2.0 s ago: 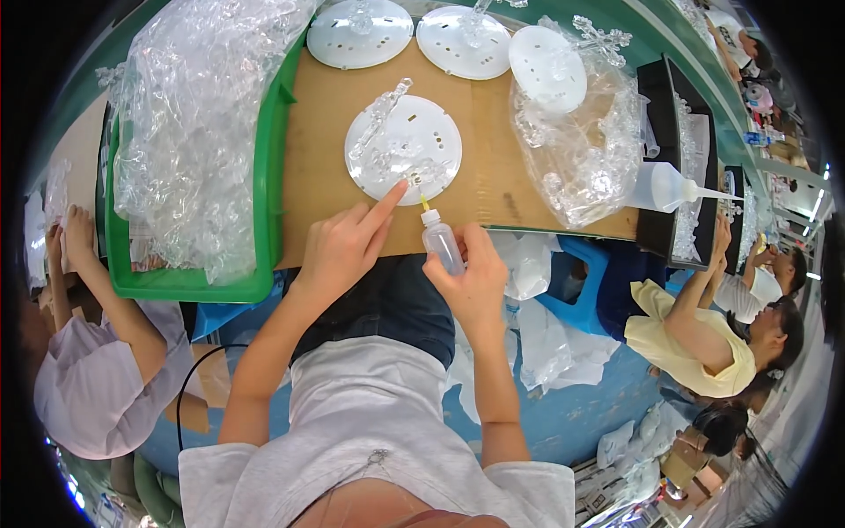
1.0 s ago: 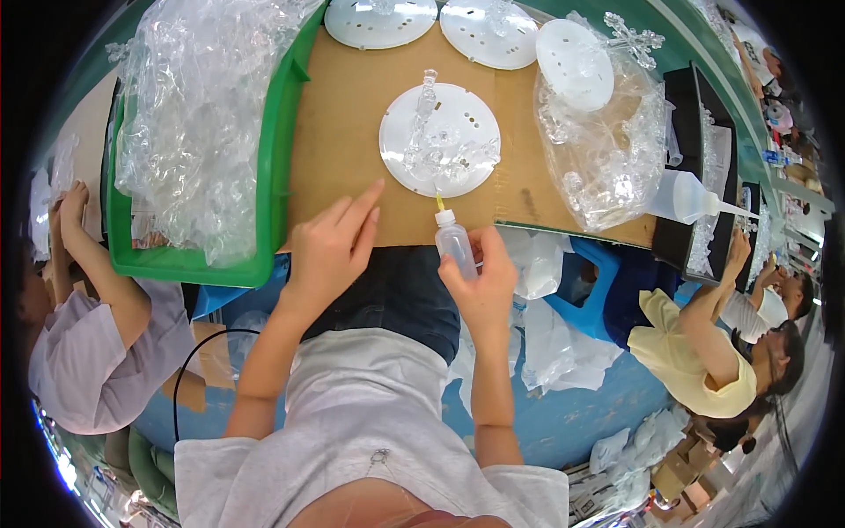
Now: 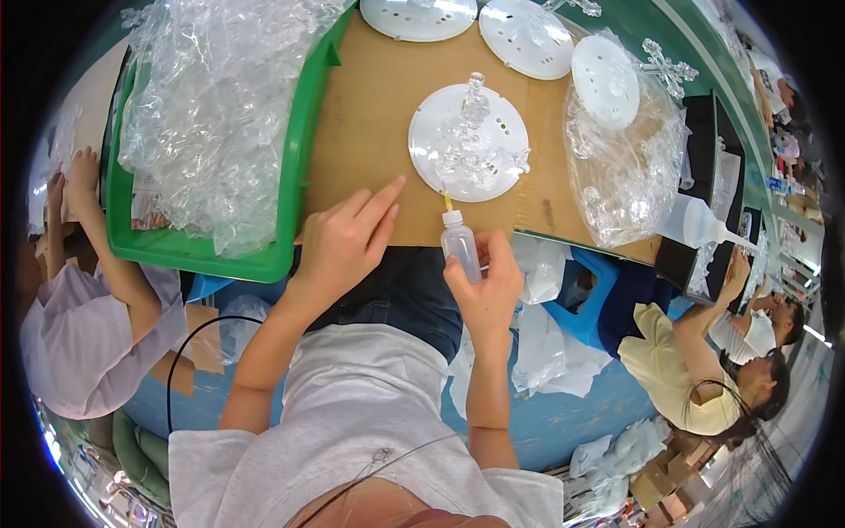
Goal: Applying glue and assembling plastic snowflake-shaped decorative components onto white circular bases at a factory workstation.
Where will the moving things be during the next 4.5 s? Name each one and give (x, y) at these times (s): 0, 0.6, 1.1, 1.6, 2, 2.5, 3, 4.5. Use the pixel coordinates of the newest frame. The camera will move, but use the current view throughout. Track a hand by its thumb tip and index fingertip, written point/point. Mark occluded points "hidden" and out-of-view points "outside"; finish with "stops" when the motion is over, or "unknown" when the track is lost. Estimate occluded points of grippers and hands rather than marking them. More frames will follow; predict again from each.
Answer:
small glue bottle with yellow nozzle: (459, 247) (565, 186) (575, 166) stops
white round base with clear cross: (467, 143) (467, 143) outside outside (694, 26) stops
white round base with clear cross: (605, 82) (605, 82) (605, 82) (615, 85) (490, 100) (432, 127) (432, 127) (451, 158)
left hand: (390, 212)/(403, 178) (459, 134)/(439, 98) unknown
right hand: (454, 260)/(473, 249) (536, 196)/(571, 180) (568, 222)/(591, 198) (654, 81)/(652, 73) (568, 67)/(571, 65) (523, 195)/(533, 147) (493, 248)/(502, 212) (471, 195)/(485, 165)

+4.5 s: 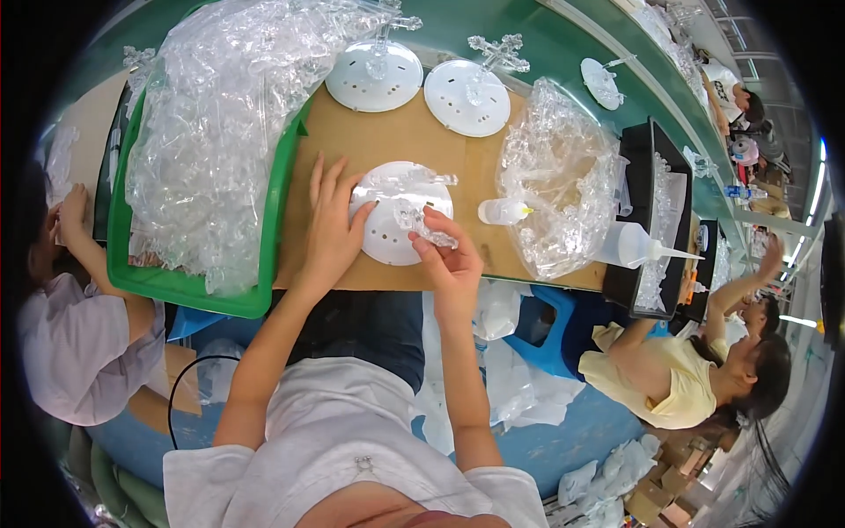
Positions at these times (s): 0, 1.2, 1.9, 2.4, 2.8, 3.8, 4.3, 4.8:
white round base with clear cross: (400, 213) (406, 201) (393, 178) (393, 178) (393, 178) (385, 178) (384, 177) (386, 170)
left hand: (368, 204)/(359, 177) (400, 255)/(398, 212) (342, 313)/(340, 272) (370, 278)/(382, 240) (372, 276)/(385, 240) (359, 253)/(363, 222) (368, 253)/(368, 210) (377, 247)/(374, 198)
right hand: (415, 244)/(426, 218) (413, 237)/(430, 225) (330, 316)/(314, 271) (516, 192)/(518, 175) (558, 193)/(574, 173) (399, 215)/(409, 201) (389, 215)/(404, 203) (417, 215)/(440, 201)

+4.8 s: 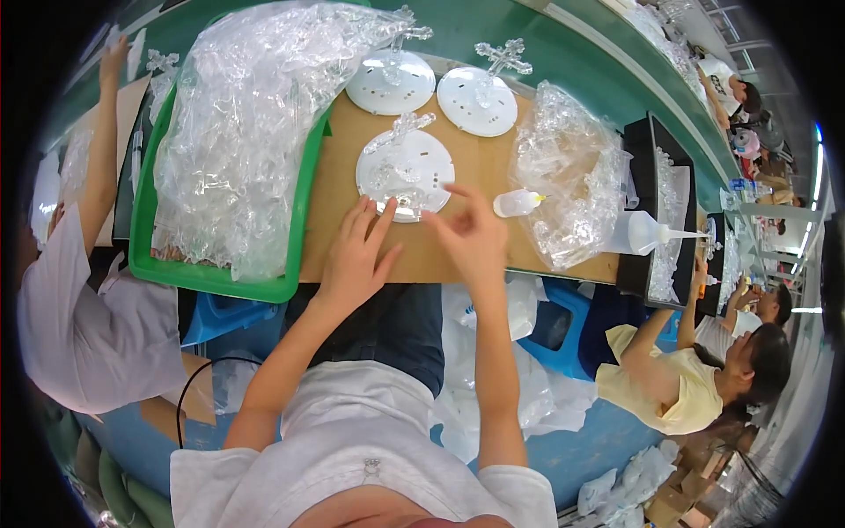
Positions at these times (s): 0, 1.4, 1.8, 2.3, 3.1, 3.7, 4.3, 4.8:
small glue bottle with yellow nozzle: (515, 203) (461, 269) (448, 275) (438, 282) (435, 273) (465, 265) (508, 205) (508, 205)
white round base with clear cross: (405, 174) (431, 185) (433, 184) (432, 185) (435, 192) (438, 192) (438, 192) (562, 55)
left hand: (398, 248)/(395, 200) (397, 249)/(431, 212) (397, 248)/(434, 210) (379, 229)/(400, 196) (380, 233)/(403, 202) (385, 217)/(388, 175) (368, 279)/(372, 240) (289, 255)/(297, 223)
right hand: (435, 215)/(457, 203) (448, 278)/(465, 270) (433, 285)/(453, 279) (426, 293)/(443, 284) (424, 286)/(442, 277) (452, 277)/(473, 257) (526, 258)/(541, 223) (628, 29)/(620, 19)

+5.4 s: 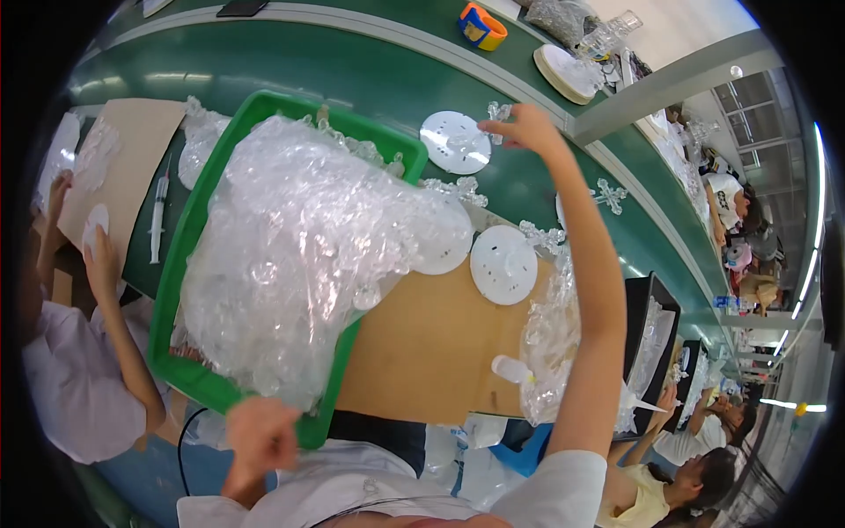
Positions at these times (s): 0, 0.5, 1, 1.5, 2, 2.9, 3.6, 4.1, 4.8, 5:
white round base with clear cross: (454, 141) (458, 362) (429, 351) (429, 351) (419, 349) (441, 390) (440, 386) (440, 381) (437, 380) (441, 369)
clear plastic ornament: hidden hidden hidden (424, 408) (451, 371) (451, 404) (445, 402) (444, 397) (443, 396) (448, 386)
left hand: (277, 412)/(285, 404) (282, 311)/(268, 262) (235, 363)/(235, 329) (416, 410)/(422, 377) (404, 338)/(391, 314) (420, 424)/(436, 388) (419, 413)/(434, 383) (417, 408)/(431, 378) (418, 405)/(427, 380) (423, 397)/(432, 373)
right hand: (495, 122)/(517, 116) (559, 317)/(562, 301) (529, 381)/(546, 354) (436, 415)/(430, 397) (451, 375)/(453, 358) (452, 413)/(457, 399) (441, 413)/(443, 400) (444, 413)/(443, 399) (443, 403)/(441, 389) (448, 395)/(448, 383)

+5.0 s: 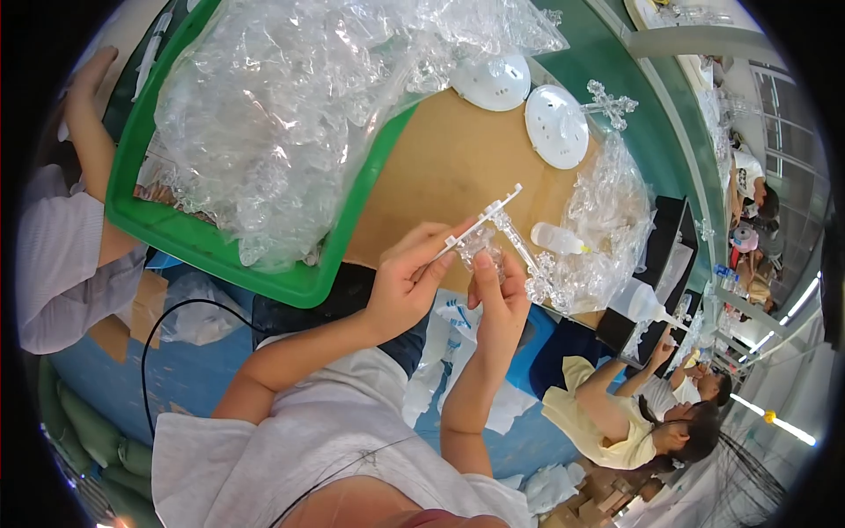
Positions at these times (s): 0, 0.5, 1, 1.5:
white round base with clear cross: (478, 220) (450, 213) (477, 192) (460, 202)
clear plastic ornament: (479, 247) (471, 231) (488, 205) (469, 211)
left hand: (450, 256)/(465, 224) (446, 220)/(449, 205) (451, 206)/(461, 185) (438, 217)/(437, 209)
right hand: (480, 257)/(478, 244) (458, 226)/(467, 212) (474, 198)/(486, 198) (461, 210)/(475, 203)

